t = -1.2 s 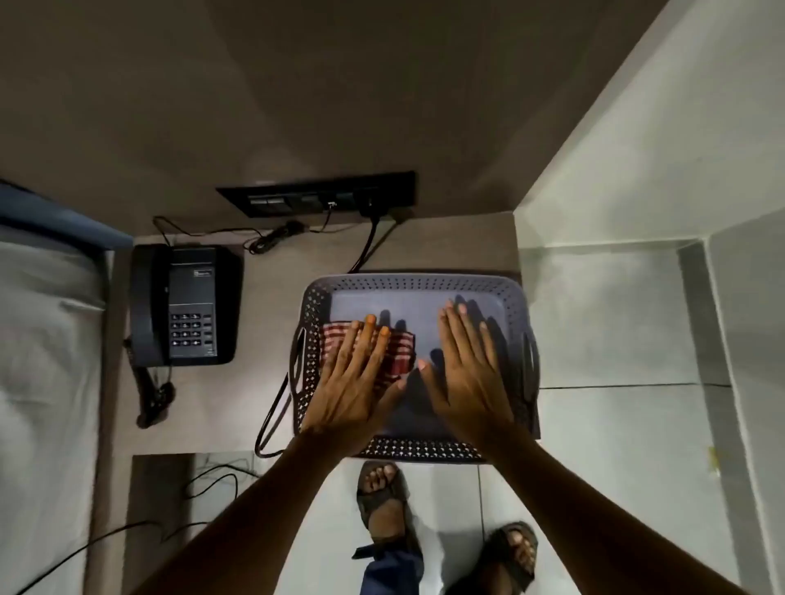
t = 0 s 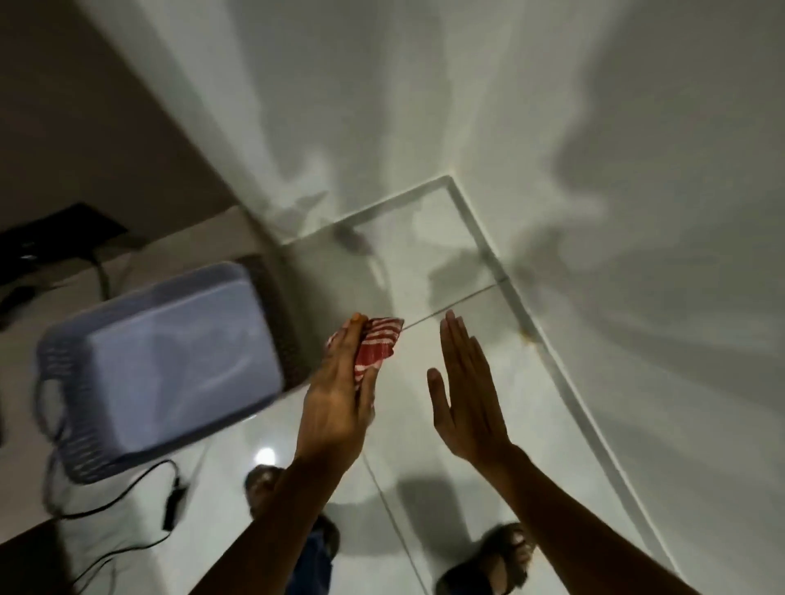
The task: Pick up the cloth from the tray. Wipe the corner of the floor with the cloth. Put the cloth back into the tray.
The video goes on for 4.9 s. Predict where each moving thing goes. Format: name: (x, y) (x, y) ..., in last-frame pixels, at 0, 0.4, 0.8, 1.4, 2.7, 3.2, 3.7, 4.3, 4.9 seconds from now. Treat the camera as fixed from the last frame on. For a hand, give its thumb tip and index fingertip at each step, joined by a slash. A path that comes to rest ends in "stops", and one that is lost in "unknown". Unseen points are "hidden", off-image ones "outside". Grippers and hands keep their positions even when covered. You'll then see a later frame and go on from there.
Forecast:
red and white checkered cloth: (367, 345) (545, 377) (528, 343) (515, 346) (510, 351) (507, 342) (526, 363) (557, 402) (377, 375)
left hand: (370, 365)/(352, 320) (561, 387)/(532, 360) (532, 351)/(522, 332) (528, 364)/(532, 350) (516, 370)/(525, 356) (512, 357)/(519, 343) (533, 383)/(540, 371) (555, 412)/(566, 386) (392, 388)/(375, 350)
right hand: (436, 366)/(449, 323) (566, 429)/(585, 397) (523, 402)/(544, 387) (512, 404)/(537, 392) (510, 404)/(537, 392) (510, 406)/(537, 393) (510, 414)/(537, 403) (575, 443)/(610, 413) (465, 401)/(513, 330)

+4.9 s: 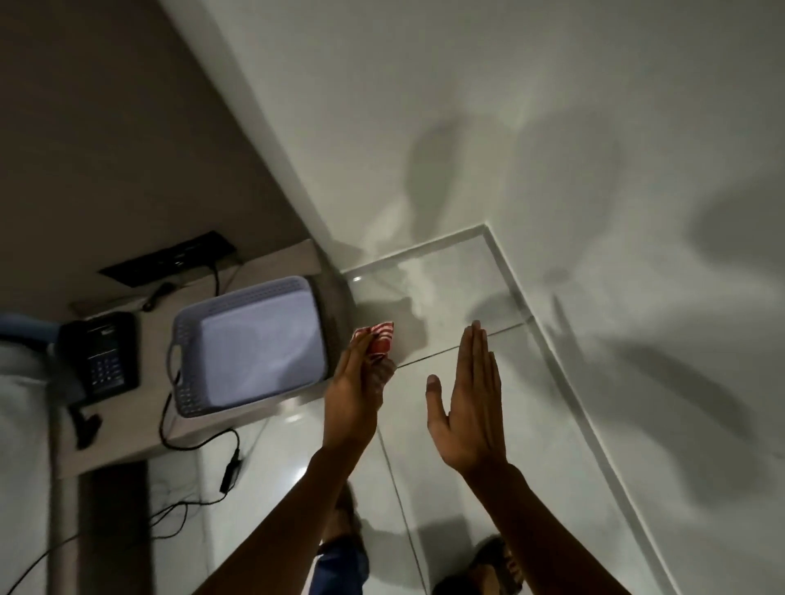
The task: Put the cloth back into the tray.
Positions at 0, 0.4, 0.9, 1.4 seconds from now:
red and white checkered cloth: (374, 347) (227, 343) (216, 346) (221, 346)
left hand: (381, 355)/(377, 333) (230, 353)/(219, 329) (229, 357)/(223, 333) (233, 357)/(226, 336)
right hand: (434, 376)/(473, 329) (277, 355)/(305, 313) (265, 343)/(278, 311) (268, 350)/(288, 319)

